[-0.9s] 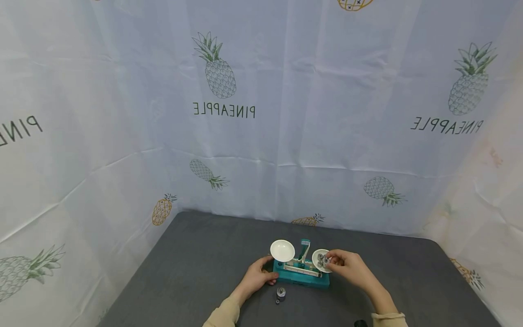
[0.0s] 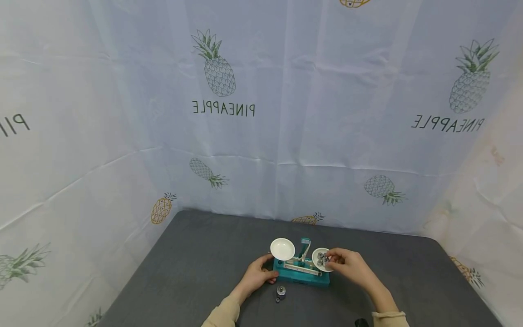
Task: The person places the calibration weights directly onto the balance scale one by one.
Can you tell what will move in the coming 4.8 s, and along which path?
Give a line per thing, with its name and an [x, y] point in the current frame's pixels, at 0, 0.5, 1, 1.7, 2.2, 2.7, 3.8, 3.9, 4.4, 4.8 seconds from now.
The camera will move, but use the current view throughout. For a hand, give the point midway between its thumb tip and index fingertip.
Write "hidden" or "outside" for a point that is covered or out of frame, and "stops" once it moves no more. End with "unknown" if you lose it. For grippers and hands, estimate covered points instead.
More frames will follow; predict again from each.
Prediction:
left hand: [277, 268] [277, 268] [277, 269] [277, 268] [277, 269] [277, 268] [276, 269] [275, 269] [274, 277] [278, 285]
right hand: [327, 264] [329, 261] [336, 261] [334, 272] [329, 273] stops

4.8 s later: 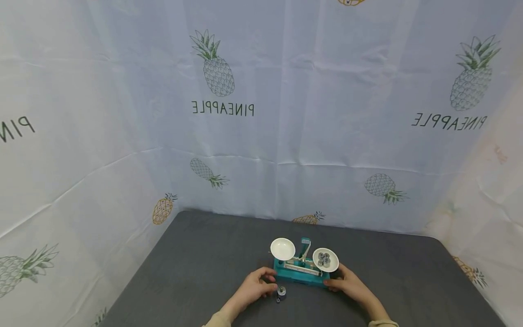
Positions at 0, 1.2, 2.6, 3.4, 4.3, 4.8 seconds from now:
large silver calibration weight: [281, 292] [281, 291] [279, 277] [281, 248] [283, 241] [284, 242]
left hand: [278, 285] [283, 298] [282, 282] [283, 253] [284, 244] [286, 245]

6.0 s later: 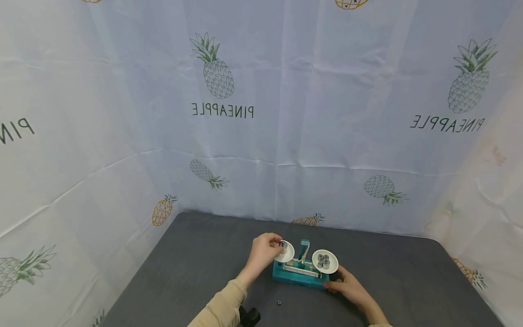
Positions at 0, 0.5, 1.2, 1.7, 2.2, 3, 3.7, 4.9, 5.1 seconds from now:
tiny silver calibration weight: [279, 302] [279, 302] [279, 302] [279, 302] [279, 301] [280, 301] [277, 280] [280, 251] [281, 252]
left hand: [283, 248] [275, 251] [275, 269] [279, 290] [280, 304] [280, 308] [277, 286] [280, 255] [280, 256]

